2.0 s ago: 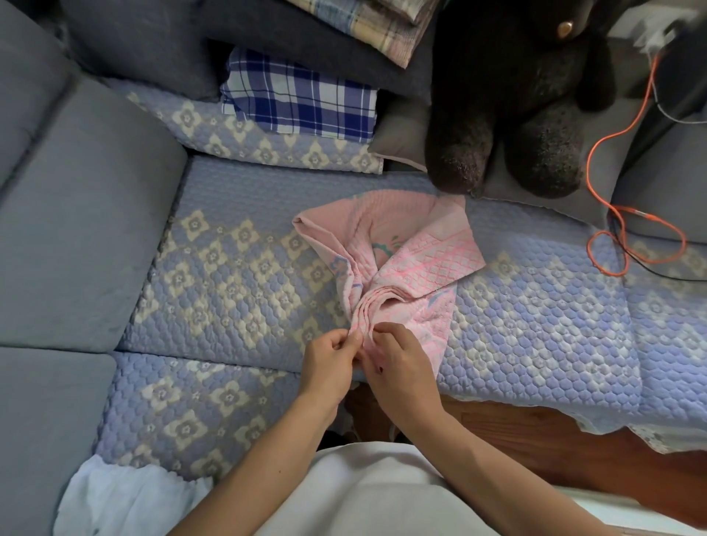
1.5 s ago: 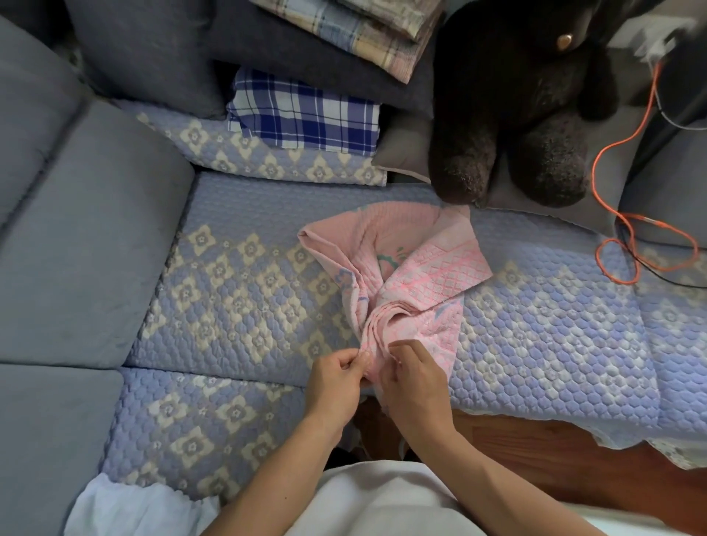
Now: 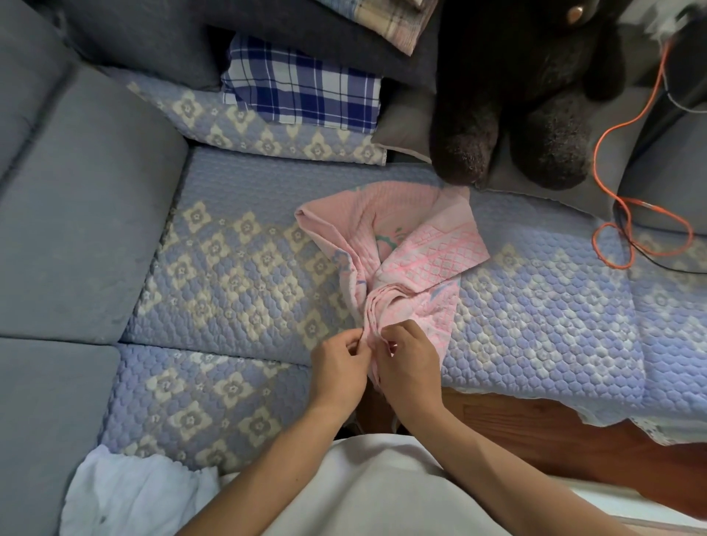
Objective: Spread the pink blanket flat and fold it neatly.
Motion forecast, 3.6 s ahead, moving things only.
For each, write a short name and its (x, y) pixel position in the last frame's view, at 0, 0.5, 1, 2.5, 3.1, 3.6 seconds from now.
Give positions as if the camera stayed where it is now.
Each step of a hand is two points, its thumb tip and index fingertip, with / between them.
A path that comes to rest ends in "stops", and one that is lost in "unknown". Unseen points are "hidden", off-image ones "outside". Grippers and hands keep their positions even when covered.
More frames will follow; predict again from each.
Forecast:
pink patterned blanket: (400, 261) (402, 261) (402, 263) (407, 270) (466, 253) (480, 255)
left hand: (365, 342)/(372, 340) (374, 352)/(387, 318) (385, 342)/(387, 314) (368, 332)/(388, 336) (458, 225)/(416, 190) (470, 181)/(452, 161)
right hand: (379, 339)/(382, 348) (384, 332)/(381, 343) (387, 329)/(385, 334) (371, 355)/(365, 365) (430, 389)/(447, 365) (492, 336)/(505, 331)

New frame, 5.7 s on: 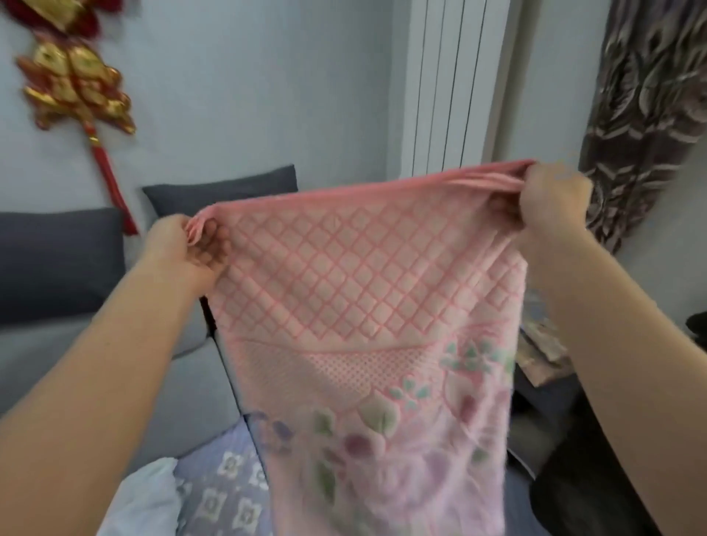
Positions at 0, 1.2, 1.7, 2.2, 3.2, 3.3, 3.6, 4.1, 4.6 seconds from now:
pink patterned blanket: (370, 359) outside outside (398, 530) (394, 530) (394, 526) (388, 526) outside outside
left hand: (203, 234)/(210, 221) outside outside (378, 420)/(380, 404) (401, 454)/(404, 438) (409, 461)/(412, 444) outside outside outside
right hand: (516, 180)/(513, 180) outside outside (456, 516)/(474, 509) outside outside outside outside outside

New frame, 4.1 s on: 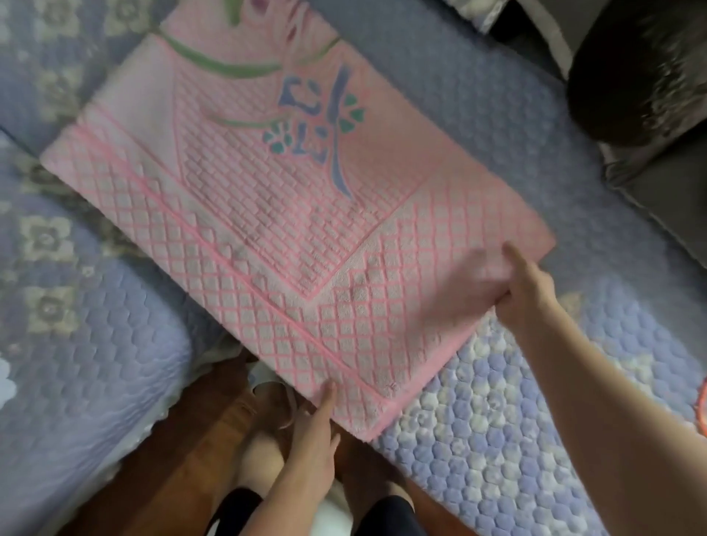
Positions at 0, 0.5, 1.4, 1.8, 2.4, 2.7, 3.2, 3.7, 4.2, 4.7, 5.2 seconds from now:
pink patterned blanket: (304, 210) (306, 208) (197, 128) (169, 119) (180, 119) (189, 116) (301, 200) (309, 199) (306, 104) (294, 80) (285, 72)
left hand: (338, 379)/(329, 386) (354, 392)/(359, 391) (54, 133)/(60, 150) (45, 138)/(3, 119) (105, 107)/(90, 89) (83, 93)/(88, 108) (209, 242)/(228, 266) (202, 229)/(252, 202) (207, 120)/(228, 140) (229, 51)/(179, 31) (200, 59)/(210, 79)
right hand: (494, 241)/(495, 262) (502, 255)/(507, 261) outside outside outside (226, 161)/(254, 171) (386, 194)/(413, 181) (401, 228)/(368, 205) (375, 139)/(390, 166) (344, 25)/outside (359, 52)/outside

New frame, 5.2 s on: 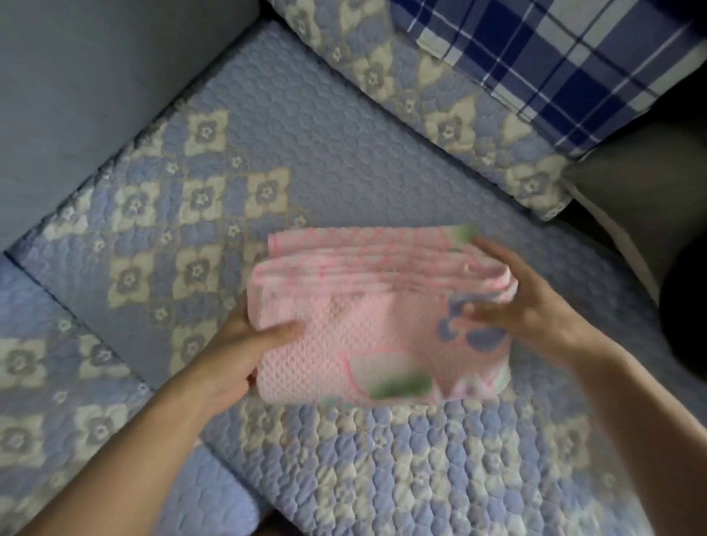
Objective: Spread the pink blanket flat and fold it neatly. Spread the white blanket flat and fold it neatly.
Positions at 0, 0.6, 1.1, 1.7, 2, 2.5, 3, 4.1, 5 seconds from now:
pink patterned blanket: (381, 320) (375, 318) (377, 297) (382, 310) (382, 312) (376, 290) (377, 288) (297, 278) (274, 247)
left hand: (308, 334)/(292, 298) (296, 272)/(295, 282) (301, 218)/(286, 251) (381, 306)/(391, 226) (373, 303)/(350, 275) (331, 215)/(314, 209) (375, 260)/(358, 216) (285, 239)/(290, 200) outside
right hand: (460, 311)/(466, 240) (482, 303)/(477, 274) (466, 240)/(461, 264) (451, 278)/(441, 260) (466, 266)/(467, 257) (450, 202)/(453, 220) (394, 231)/(411, 204) (389, 274)/(426, 280) (114, 526)/(126, 488)

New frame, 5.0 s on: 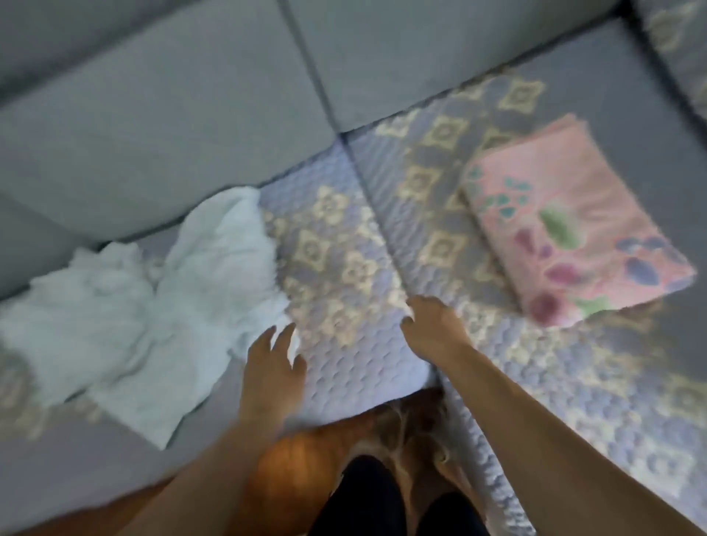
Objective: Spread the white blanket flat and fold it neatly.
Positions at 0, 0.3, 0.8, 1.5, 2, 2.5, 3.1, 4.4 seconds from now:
thin white blanket: (77, 320) (77, 320) (77, 320) outside outside hidden hidden outside
left hand: (299, 360)/(290, 329) (132, 488)/(142, 483) (79, 442)/(94, 420) outside unknown
right hand: (412, 318)/(407, 305) (288, 401)/(299, 383) (141, 399)/(146, 402) (83, 490)/(83, 484) outside unknown

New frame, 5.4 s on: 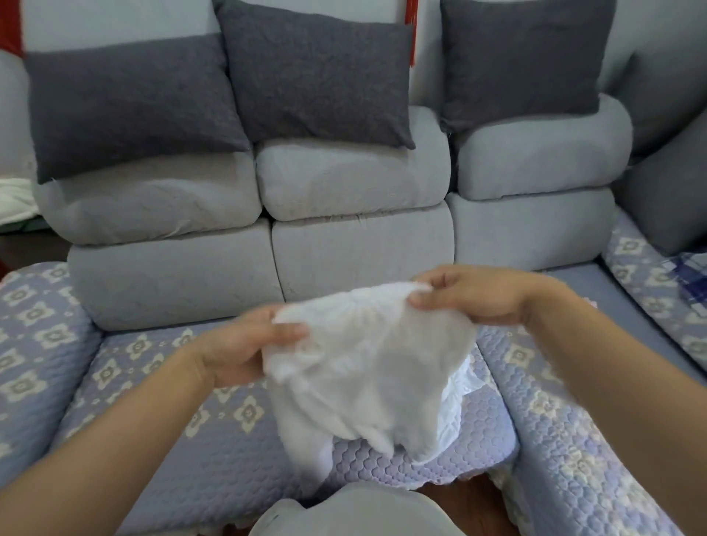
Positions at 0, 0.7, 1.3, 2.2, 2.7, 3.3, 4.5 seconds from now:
thin white blanket: (365, 370) (348, 314) (291, 336) (373, 111) (367, 341) (353, 361) (277, 391)
left hand: (313, 336)/(326, 330) (264, 276)/(259, 290) (107, 256)/(135, 236) (140, 16)/(125, 13) (253, 414)/(256, 408) (300, 455)/(303, 456) (193, 430)/(195, 430)
right hand: (407, 302)/(401, 312) (470, 177)/(452, 175) (440, 216)/(420, 221) (531, 82)/(536, 86) (476, 369)/(469, 365) (305, 474)/(301, 445) (343, 398)/(350, 388)

